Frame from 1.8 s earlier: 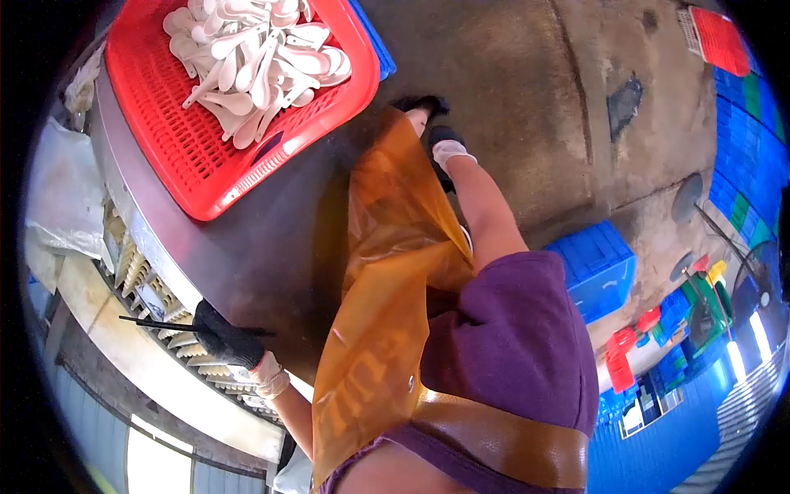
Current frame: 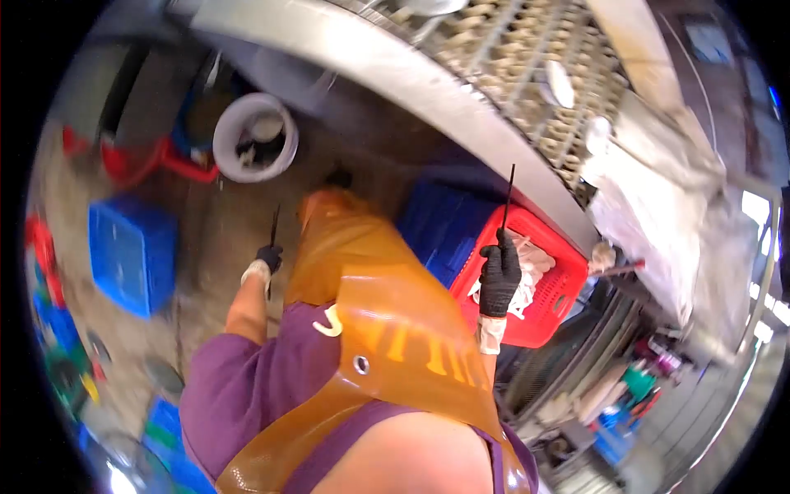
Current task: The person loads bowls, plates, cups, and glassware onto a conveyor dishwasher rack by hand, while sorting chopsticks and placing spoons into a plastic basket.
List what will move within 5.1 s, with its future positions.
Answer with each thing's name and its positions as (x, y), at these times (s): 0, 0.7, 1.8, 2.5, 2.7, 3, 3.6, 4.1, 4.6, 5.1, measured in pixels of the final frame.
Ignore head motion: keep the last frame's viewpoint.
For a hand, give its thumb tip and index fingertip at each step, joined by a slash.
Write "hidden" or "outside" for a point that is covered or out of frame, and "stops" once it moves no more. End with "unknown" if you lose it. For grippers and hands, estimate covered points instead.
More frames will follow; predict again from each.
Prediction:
bunch of black chopsticks: (273, 245) hidden (433, 293) (411, 296) (406, 294) (408, 291) (405, 286) (403, 284) (397, 278) (412, 294)
single black chopstick: (507, 212) (427, 208) (339, 231) (336, 231) (331, 230) (337, 226) (335, 222) (334, 220) (337, 214) (340, 214)
left hand: (280, 250)/(280, 247) (319, 236)/(321, 235) (354, 223)/(354, 221) (383, 262)/(385, 260) (388, 270)/(390, 268) (394, 279)/(396, 276) (395, 284)/(398, 282) (392, 287)/(395, 284) (376, 260)/(379, 256) (327, 210)/(324, 208)
right hand: (491, 251)/(497, 234) (439, 231)/(434, 214) (346, 229)/(343, 226) (342, 229)/(342, 227) (337, 232)/(339, 230) (340, 224)/(341, 223) (339, 218)/(339, 217) (337, 212)/(335, 211) stops

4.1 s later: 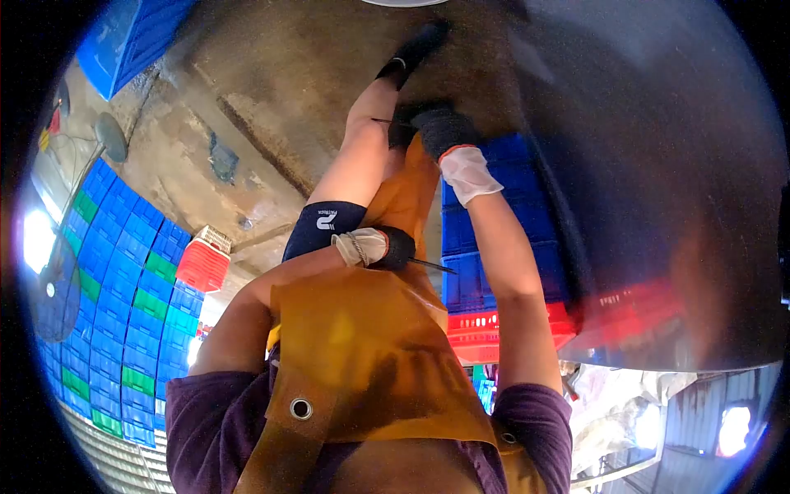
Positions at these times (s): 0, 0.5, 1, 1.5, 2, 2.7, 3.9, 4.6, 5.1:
bunch of black chopsticks: (420, 262) (420, 258) (416, 257) (411, 255) (425, 241) hidden hidden hidden hidden
single black chopstick: (407, 125) (417, 121) (419, 118) (424, 120) hidden hidden hidden hidden hidden
blue-patterned white bowl: hidden hidden hidden hidden hidden (731, 379) (747, 347) (776, 287) (776, 287)
left hand: (406, 256)/(411, 250) (414, 216)/(421, 210) (404, 81)/(401, 75) (398, 93)/(393, 88) (407, 232)/(409, 224) (373, 248)/(378, 196) unknown
right hand: (421, 121)/(419, 114) (427, 115)/(425, 108) (422, 115)/(422, 109) (417, 117)/(417, 112) (433, 122)/(435, 114) (530, 347)/(549, 329) (757, 313)/(767, 327) (783, 282)/(782, 273) (761, 306)/(767, 305)

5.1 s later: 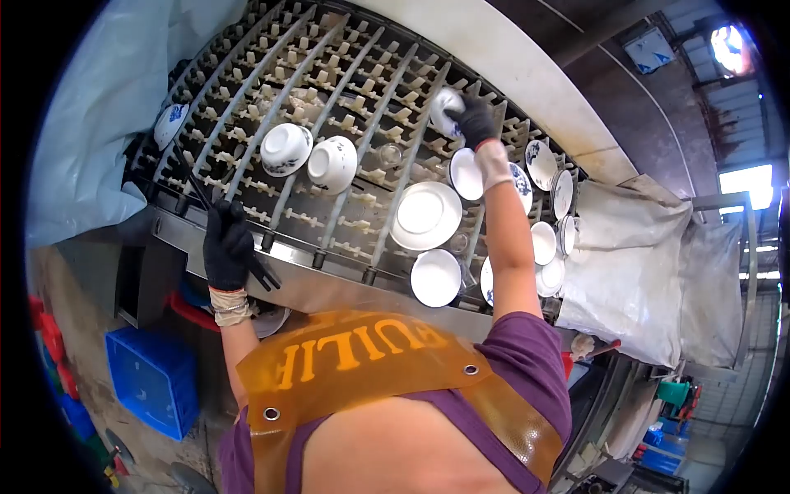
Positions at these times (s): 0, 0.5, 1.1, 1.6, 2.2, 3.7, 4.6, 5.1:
bunch of black chopsticks: (222, 222) (241, 228) (258, 237) (281, 247) (298, 264) (395, 276) (480, 188) (473, 193)
blue-patterned white plate: (426, 215) (426, 215) (422, 208) (447, 199) (433, 164) stops
blue-patterned white bowl: (436, 278) (436, 278) (436, 278) (436, 278) (436, 278) (395, 216) (373, 209) (373, 209)
blue-patterned white plate: (489, 280) (489, 280) (489, 280) (489, 280) (489, 280) (492, 260) (494, 244) (494, 244)
left hand: (210, 212)/(226, 204) (229, 217)/(244, 212) (244, 229)/(263, 220) (266, 235)/(286, 227) (299, 252)/(315, 247) (427, 253)/(430, 236) (485, 212)/(474, 186) (465, 215)/(461, 187)
right hand: (445, 112)/(453, 96) (489, 161)/(491, 149) (447, 213)/(433, 188) (475, 199)/(465, 195) (510, 182)/(516, 172) (523, 243)/(520, 238) (502, 164)/(505, 149) (530, 142)/(538, 131)

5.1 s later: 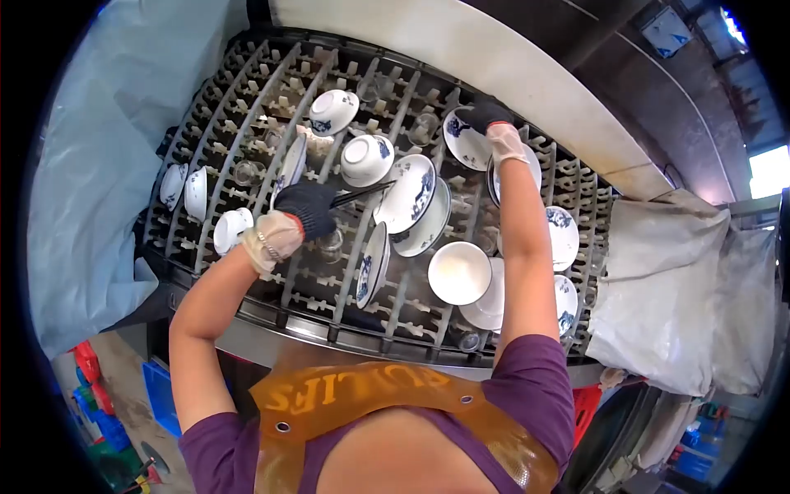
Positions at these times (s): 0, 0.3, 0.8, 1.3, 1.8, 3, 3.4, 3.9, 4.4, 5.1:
bunch of black chopsticks: (346, 198) (351, 183) (354, 205) (400, 49) hidden (459, 303) (433, 260) (492, 263) (503, 271) (521, 284)
single black chopstick: hidden hidden hidden hidden hidden hidden (518, 255) (518, 255) (518, 255) (548, 264)
blue-patterned white plate: (467, 140) (484, 120) (471, 120) (471, 120) (471, 120) (471, 120) (471, 120) hidden hidden hidden
blue-patterned white plate: (525, 173) (525, 173) (509, 173) (514, 133) (514, 133) (514, 133) (514, 133) (514, 133) hidden hidden
blue-patterned white bowl: (459, 273) (459, 273) (459, 273) (459, 273) (459, 273) (451, 267) (419, 299) (410, 283) stops
blue-patterned white bowl: hidden (523, 242) (523, 242) (523, 242) (522, 232) (459, 197) stops
blue-patterned white plate: (559, 238) (559, 238) (559, 238) (559, 238) (559, 238) (559, 238) (552, 240) (541, 199) stops
blue-patterned white plate: (490, 294) (490, 294) (490, 294) (490, 294) (490, 294) (490, 294) (490, 294) (491, 293) (471, 304) (481, 294)
blue-patterned white plate: hidden hidden (524, 303) (524, 303) (524, 303) (524, 303) (524, 303) (524, 303) (563, 261) (551, 228)
left hand: (331, 228)/(331, 193) (351, 223)/(339, 187) (348, 242)/(335, 212) (398, 71)/(387, 53) (387, 96)/(387, 67) (448, 304)/(453, 291) (433, 290)/(429, 280) (488, 287)/(484, 265) (492, 320)/(478, 291) (525, 303)/(519, 293)
right hand: (457, 113)/(474, 97) (499, 100)/(510, 96) (525, 168)/(527, 164) (541, 144)/(541, 143) (534, 215)/(527, 203) (512, 240)/(509, 214) (553, 214)/(563, 199) (530, 255)/(532, 245) (585, 255)/(589, 241) (532, 268)/(532, 265)

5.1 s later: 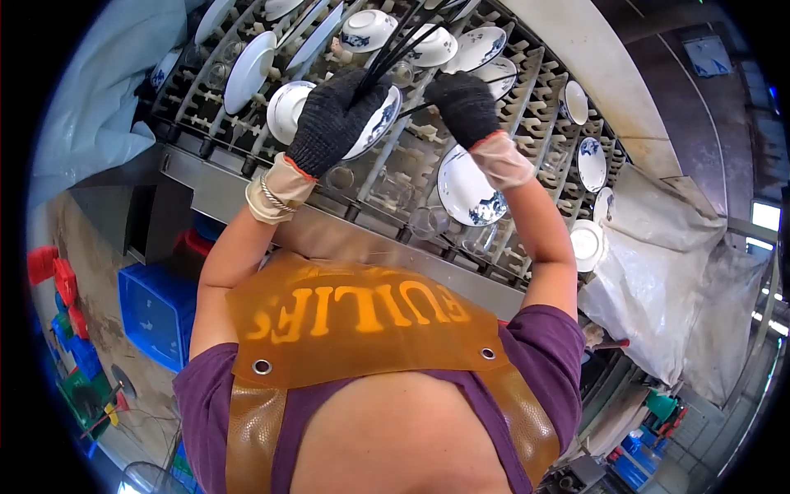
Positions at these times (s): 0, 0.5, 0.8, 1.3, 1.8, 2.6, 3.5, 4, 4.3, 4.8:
bunch of black chopsticks: (380, 68) (304, 183) (259, 170) (273, 177) (298, 185) (332, 198) (361, 208) (382, 212) (391, 214) (410, 223)
blue-patterned white plate: (470, 185) (470, 185) (470, 185) (475, 180) (490, 126) stops
blue-patterned white bowl: (574, 101) (574, 101) (574, 101) (574, 101) (574, 101) (574, 101) (574, 101) (576, 99) (557, 87) (557, 87)
blue-patterned white plate: (591, 163) (591, 163) (591, 163) (591, 163) (591, 163) (591, 163) (591, 163) (591, 163) (591, 163) (589, 136)
clear drinking glass: (390, 191) (390, 191) (381, 184) (413, 157) stops
clear drinking glass: (427, 222) (427, 222) (427, 222) (427, 222) (428, 218) (455, 176) stops
clear drinking glass: hidden hidden hidden (478, 236) (486, 232) (500, 226) (504, 183) stops
left hand: (384, 95)/(382, 86) (316, 138)/(329, 116) (247, 151)/(262, 133) (261, 159)/(276, 142) (286, 165)/(303, 151) (316, 178)/(337, 159) (349, 189)/(367, 177) (371, 196)/(384, 179) (381, 199)/(393, 184) (402, 210)/(414, 195)
right hand: (437, 100)/(437, 98) (410, 170)/(419, 132) (379, 204)/(381, 167) (478, 143)/(493, 129) (432, 229)/(431, 193) (482, 240)/(513, 208) (541, 154)/(570, 140) (561, 104)/(564, 98) (584, 98)/(588, 94) (617, 133)/(621, 132)

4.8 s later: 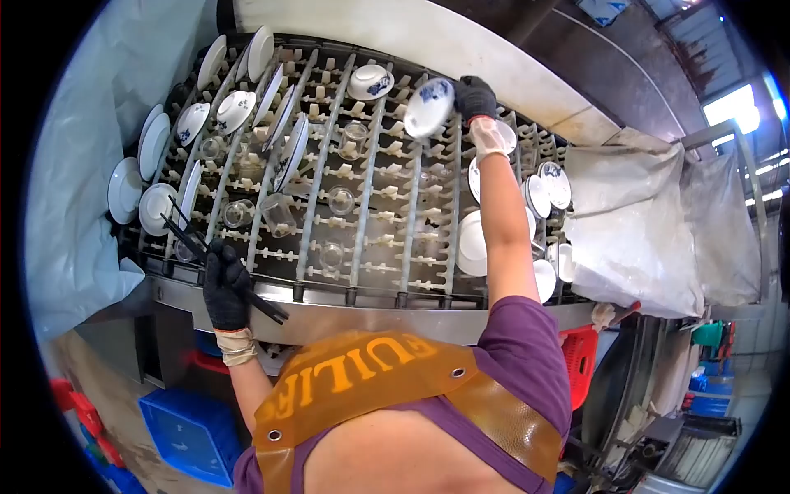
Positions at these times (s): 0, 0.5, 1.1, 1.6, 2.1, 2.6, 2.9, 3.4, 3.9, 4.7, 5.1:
bunch of black chopsticks: (225, 269) (238, 273) (256, 276) (272, 279) (289, 277) (306, 284) (319, 293) (335, 293) (356, 294) (383, 292) (432, 289)
blue-patterned white bowl: (504, 136) (495, 137) (440, 140) stops
blue-patterned white plate: (478, 180) (478, 180) (478, 180) (478, 180) (478, 180) (489, 164) (480, 153) stops
blue-patterned white plate: (475, 242) (475, 242) (475, 242) (475, 242) (475, 242) (475, 242) (478, 246) (445, 220) (440, 207) stops
blue-patterned white bowl: (518, 229) (518, 229) (518, 229) (518, 229) (518, 229) (518, 229) (518, 229) (518, 229) (518, 229) (473, 187) (471, 198)
clear drinking glass: hidden hidden hidden hidden (481, 97) (484, 127) (484, 127) hidden hidden hidden hidden
clear drinking glass: hidden hidden hidden hidden hidden hidden hidden hidden (472, 221) (476, 238) (476, 238)
left hand: (211, 259)/(219, 243) (221, 262)/(229, 245) (243, 269)/(250, 250) (256, 268)/(264, 250) (275, 269)/(280, 252) (294, 273)/(303, 256) (305, 278)/(313, 259) (325, 281)/(334, 266) (344, 286)/(353, 266) (373, 284)/(382, 267) (440, 278)/(443, 268)
right hand: (454, 85)/(465, 83) (484, 132)/(505, 120) (444, 130)/(455, 114) (470, 108)/(475, 98) (472, 103)/(482, 91) (504, 135)/(508, 133) (480, 233)/(478, 209) (471, 223)/(463, 215) (473, 242)/(483, 211) (496, 186)/(496, 179) (524, 193)/(531, 181)

